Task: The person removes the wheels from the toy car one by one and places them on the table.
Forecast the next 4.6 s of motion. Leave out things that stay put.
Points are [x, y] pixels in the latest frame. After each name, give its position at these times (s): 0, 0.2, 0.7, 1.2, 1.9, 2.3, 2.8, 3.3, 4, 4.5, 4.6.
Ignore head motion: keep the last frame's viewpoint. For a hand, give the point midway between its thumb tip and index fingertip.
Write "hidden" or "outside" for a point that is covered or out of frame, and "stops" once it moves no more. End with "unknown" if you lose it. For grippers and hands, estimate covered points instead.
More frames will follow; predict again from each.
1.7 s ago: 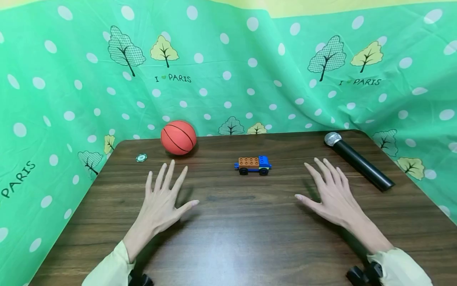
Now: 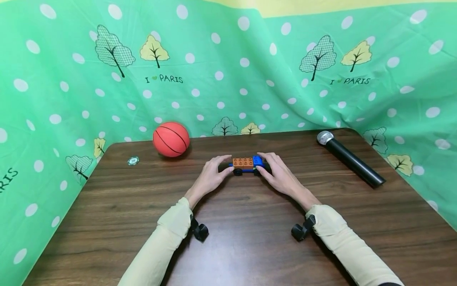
blue and orange toy car: [247, 164] [247, 164] [247, 164] [247, 164] [245, 162] [240, 168] [238, 170] [240, 169] [241, 175] stops
small black toy wheel: [238, 172] [237, 172] [237, 172] [237, 173] [236, 170] [229, 179] [231, 182] [245, 181] [251, 185] stops
left hand: [239, 162] [241, 161] [242, 163] [242, 162] [239, 160] [242, 156] [245, 162] [246, 162] [249, 165] stops
right hand: [265, 161] [265, 161] [265, 162] [265, 161] [264, 160] [257, 164] [255, 160] [257, 156] [254, 159] stops

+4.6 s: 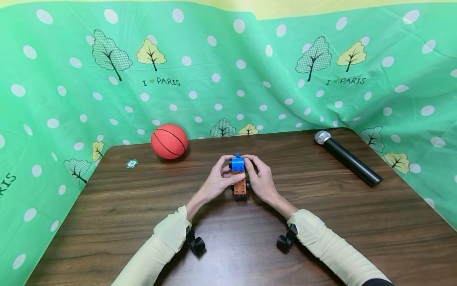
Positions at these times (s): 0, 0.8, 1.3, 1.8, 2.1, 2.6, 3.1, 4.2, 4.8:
right hand: [251, 159] [252, 163] [251, 162] [251, 164] [252, 164] [252, 165] [251, 165] [262, 160] [268, 160]

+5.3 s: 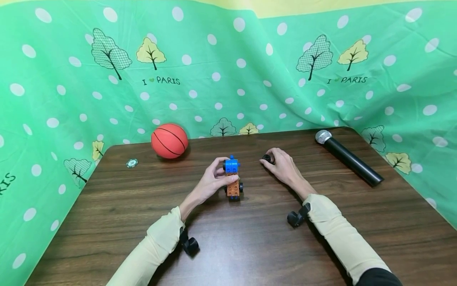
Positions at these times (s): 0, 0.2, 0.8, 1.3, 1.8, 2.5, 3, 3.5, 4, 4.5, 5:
blue and orange toy car: [232, 178] [232, 178] [232, 178] [232, 177] [233, 176] [233, 171] [231, 167] [231, 164] stops
small black toy wheel: [241, 188] [241, 187] [242, 187] [241, 187] [241, 185] [242, 181] [240, 177] hidden hidden hidden hidden
right hand: [271, 158] [272, 158] [272, 158] [272, 157] [262, 163] [247, 176] [245, 172] stops

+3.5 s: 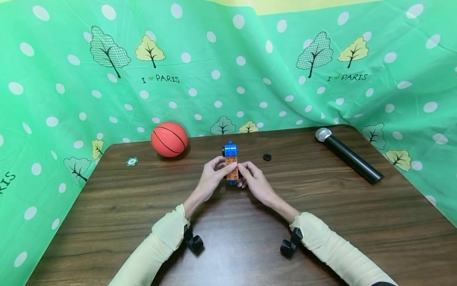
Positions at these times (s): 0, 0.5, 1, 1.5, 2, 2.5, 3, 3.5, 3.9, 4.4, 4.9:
right hand: [245, 168] [245, 168] [247, 170] [246, 170] [246, 169] [246, 171] [246, 171] [247, 171] [247, 171] [250, 167] [255, 169]

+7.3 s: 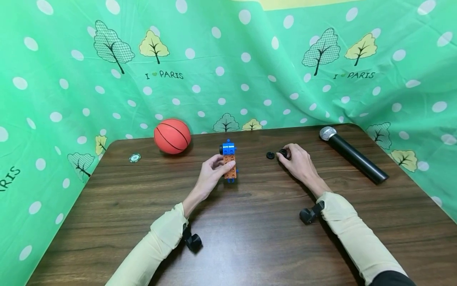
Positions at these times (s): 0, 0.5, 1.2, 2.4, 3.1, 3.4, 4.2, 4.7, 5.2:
blue and orange toy car: [229, 161] [230, 162] [230, 162] [235, 169] [239, 165] [235, 165] [231, 169] [234, 171] [237, 172]
small black toy wheel: hidden hidden hidden hidden [225, 160] [228, 152] [239, 157] [242, 159] hidden
left hand: [239, 162] [239, 163] [239, 162] [245, 169] [242, 162] [237, 157] [239, 159] [242, 161] [244, 163]
right hand: [289, 152] [287, 152] [288, 152] [255, 151] [255, 155] [256, 163] [249, 169] [251, 157] [248, 159]

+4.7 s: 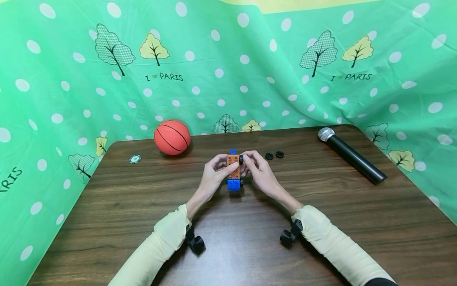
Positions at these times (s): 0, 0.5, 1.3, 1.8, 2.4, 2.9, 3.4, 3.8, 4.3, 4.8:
small black toy wheel: [241, 160] hidden hidden hidden hidden [247, 162] [251, 162] [257, 162] [269, 158] [279, 154]
right hand: [250, 158] [247, 159] [248, 160] [249, 161] [250, 162] [250, 160] [255, 160] [262, 163] [275, 158] [285, 155]

